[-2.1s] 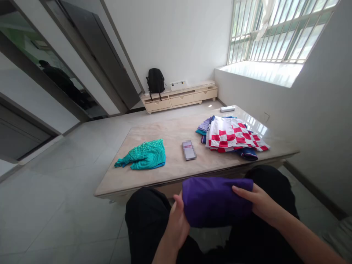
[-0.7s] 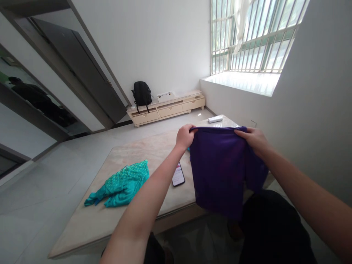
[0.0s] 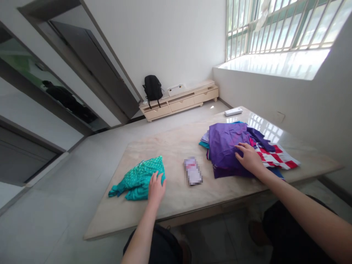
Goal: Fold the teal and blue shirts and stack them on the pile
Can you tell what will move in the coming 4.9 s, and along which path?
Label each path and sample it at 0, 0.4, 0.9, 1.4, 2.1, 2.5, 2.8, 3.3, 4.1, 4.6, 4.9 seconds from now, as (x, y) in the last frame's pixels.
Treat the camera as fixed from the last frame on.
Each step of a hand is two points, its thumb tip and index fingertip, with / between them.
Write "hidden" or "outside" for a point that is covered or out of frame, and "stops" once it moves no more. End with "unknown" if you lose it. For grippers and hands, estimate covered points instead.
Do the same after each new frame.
teal shirt: (140, 179) (141, 179) (135, 184) (210, 211) (213, 219) (202, 211) (200, 210) (199, 213) (219, 201) (207, 216) (201, 259)
left hand: (166, 180)/(165, 174) (161, 191)/(158, 186) (157, 178)/(160, 175) (200, 196)/(205, 196) (192, 199)/(196, 197) (177, 190)/(174, 187) (167, 190)/(164, 186) (158, 196)/(159, 195) (204, 199)/(204, 188) (192, 198)/(196, 201) (196, 246)/(198, 245)
right hand: (235, 151)/(232, 145) (215, 176)/(210, 173) (202, 183)/(199, 188) unknown

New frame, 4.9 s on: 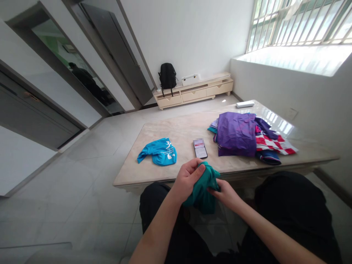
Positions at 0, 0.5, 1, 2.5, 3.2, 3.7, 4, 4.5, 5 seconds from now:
teal shirt: (203, 187) (200, 204) (216, 209) (221, 203) (216, 193) (216, 192) (218, 196) (217, 216) (215, 207)
left hand: (204, 165)/(204, 171) (155, 177)/(157, 180) (185, 207)/(185, 190) (189, 190)/(188, 187) (188, 176)/(190, 175) (190, 172)/(185, 171) (200, 177)/(194, 179) (220, 189)/(217, 188) (213, 186)/(215, 186)
right hand: (207, 188)/(208, 189) (241, 180)/(229, 177) (248, 193)/(244, 190) (253, 178)/(250, 177) (244, 171)/(243, 172) (242, 169)/(246, 168) (236, 182)/(243, 182) (219, 187)/(221, 186) (225, 181)/(226, 179)

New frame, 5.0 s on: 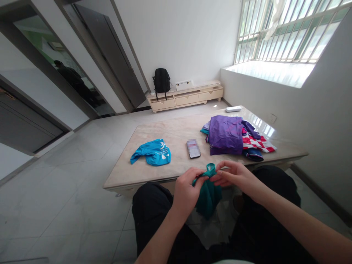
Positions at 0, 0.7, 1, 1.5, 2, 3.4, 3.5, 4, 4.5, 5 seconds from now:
teal shirt: (208, 194) (204, 184) (207, 181) (212, 180) (205, 182) (233, 155) (235, 135) (231, 111) (230, 134) (228, 139)
left hand: (205, 176)/(207, 176) (188, 162)/(187, 161) (185, 161)/(185, 158) (194, 154)/(198, 149) (200, 154)/(203, 150) (209, 136)/(211, 139) (212, 115)/(212, 119) (207, 88)/(208, 89) (211, 146)/(214, 143) (220, 118)/(220, 117)
right hand: (216, 171)/(217, 171) (215, 169)/(214, 167) (219, 168)/(215, 164) (220, 164)/(214, 157) (214, 159)/(211, 159) (253, 121)/(248, 117) (247, 100)/(243, 98) (238, 71)/(235, 70) (238, 137)/(235, 136) (235, 121)/(237, 120)

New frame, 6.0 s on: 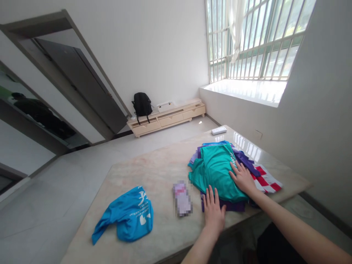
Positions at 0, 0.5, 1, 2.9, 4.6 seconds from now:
blue shirt with white print: (128, 215) (128, 215) (127, 221) outside outside
left hand: (225, 208)/(217, 190) (146, 229)/(142, 221) (149, 238)/(146, 232) outside unknown
right hand: (230, 172)/(230, 164) (234, 207)/(229, 197) outside unknown

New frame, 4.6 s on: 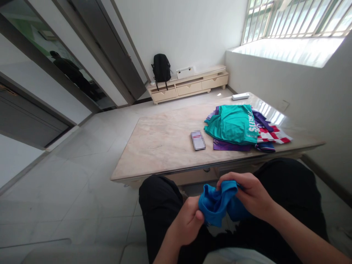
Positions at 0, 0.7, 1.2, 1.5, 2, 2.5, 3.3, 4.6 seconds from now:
blue shirt with white print: (220, 203) (237, 202) (224, 191) (227, 188) (224, 181) (232, 213) (226, 206) (230, 201)
right hand: (227, 184)/(220, 188) (231, 175)/(225, 178) (258, 162)/(250, 159) (263, 170)/(255, 164) (258, 164)/(251, 159) (250, 206)/(242, 202) (227, 196)/(222, 188) (235, 177)/(230, 171)

